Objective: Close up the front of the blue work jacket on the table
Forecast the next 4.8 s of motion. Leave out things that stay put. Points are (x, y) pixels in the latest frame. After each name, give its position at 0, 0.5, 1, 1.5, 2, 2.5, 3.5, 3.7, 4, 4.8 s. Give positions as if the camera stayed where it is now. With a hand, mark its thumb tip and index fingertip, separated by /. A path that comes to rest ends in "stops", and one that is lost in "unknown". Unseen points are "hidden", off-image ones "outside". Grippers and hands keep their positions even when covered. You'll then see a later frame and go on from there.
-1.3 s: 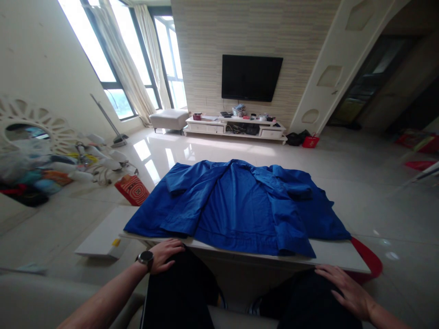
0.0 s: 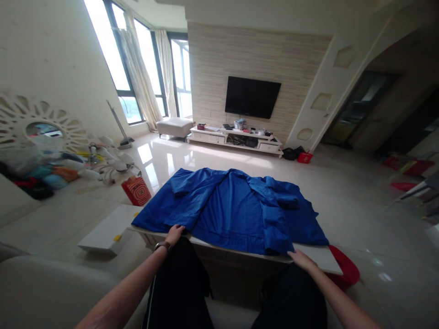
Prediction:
blue work jacket with yellow stripes: (233, 209) (233, 209) (232, 204) (230, 199) stops
right hand: (287, 251)/(289, 253) (286, 240)/(287, 244) (257, 214)/(258, 209) (237, 220)/(236, 214) (245, 207)/(248, 206) (239, 209)/(239, 209) (240, 210)/(240, 211) (235, 216)/(237, 217) stops

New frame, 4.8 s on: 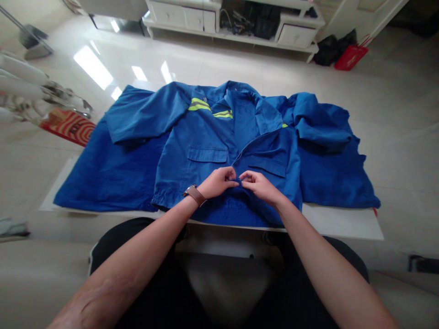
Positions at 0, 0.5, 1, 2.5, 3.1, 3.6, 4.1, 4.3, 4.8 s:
blue work jacket with yellow stripes: (233, 146) (232, 146) (233, 147) (243, 150) (249, 154) (237, 148) (221, 148) (220, 149) (222, 144)
left hand: (239, 185)/(235, 182) (238, 188)/(233, 182) (231, 193)/(237, 195) (237, 185)/(238, 184) (240, 182)/(237, 178) (240, 179)/(237, 182) (233, 179)/(233, 183) (233, 181)/(232, 185) (235, 184)/(234, 184)

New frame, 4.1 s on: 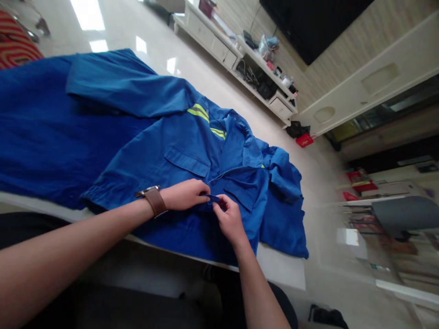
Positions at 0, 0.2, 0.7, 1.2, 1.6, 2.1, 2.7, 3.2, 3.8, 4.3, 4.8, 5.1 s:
blue work jacket with yellow stripes: (211, 164) (210, 165) (213, 161) (218, 161) (214, 163) (215, 164) (225, 169) (222, 170) (223, 169) (219, 169) stops
left hand: (210, 200)/(208, 204) (211, 202)/(207, 206) (211, 207)/(208, 206) (198, 205)/(207, 203) (197, 204)/(207, 203) (187, 218)/(192, 213) (180, 248)/(180, 242) (184, 247)/(184, 239) (214, 214)/(215, 213) (207, 211)/(210, 207) (210, 202)/(210, 203) (209, 204)/(212, 205)
right hand: (211, 203)/(210, 204) (212, 203)/(209, 204) (215, 203)/(213, 204) (205, 202)/(211, 205) (206, 201)/(211, 205) (200, 216)/(206, 211) (196, 211)/(208, 206) (210, 214)/(210, 206) (226, 212)/(230, 201) (221, 213)/(219, 208) (217, 208)/(212, 204) (217, 206)/(213, 203)

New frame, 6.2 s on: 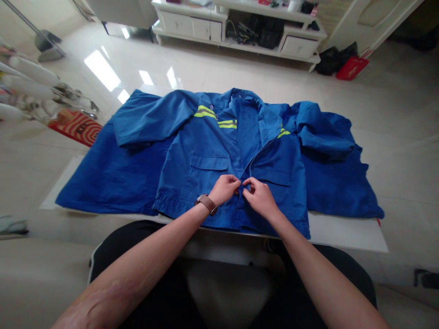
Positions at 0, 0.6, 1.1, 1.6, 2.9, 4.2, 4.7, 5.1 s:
blue work jacket with yellow stripes: (235, 155) (235, 155) (235, 155) (234, 155) (237, 176) (236, 170) stops
left hand: (241, 182)/(241, 186) (243, 182)/(237, 179) (244, 182)/(238, 178) (243, 186)/(238, 178) (143, 193)/(141, 187) (239, 194)/(240, 194) (235, 181)/(235, 175) (236, 179)/(238, 178)
right hand: (245, 190)/(242, 187) (245, 187)/(244, 187) (246, 185)/(245, 186) (247, 186)/(242, 181) (347, 199)/(345, 198) (254, 194)/(248, 193) (250, 188)/(248, 186) (249, 188)/(246, 185)

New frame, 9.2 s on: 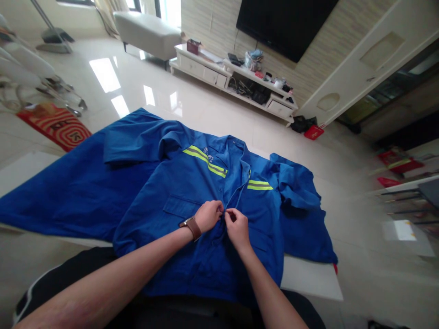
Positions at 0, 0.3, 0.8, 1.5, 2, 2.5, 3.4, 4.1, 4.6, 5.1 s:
left hand: (218, 213)/(223, 214) (217, 214)/(223, 215) (224, 214)/(223, 216) (221, 213)/(221, 214) (219, 213)/(219, 210) (220, 212)/(220, 210) (222, 210)/(216, 208) (228, 215)/(219, 210) (227, 218)/(222, 208) (222, 216)/(224, 212)

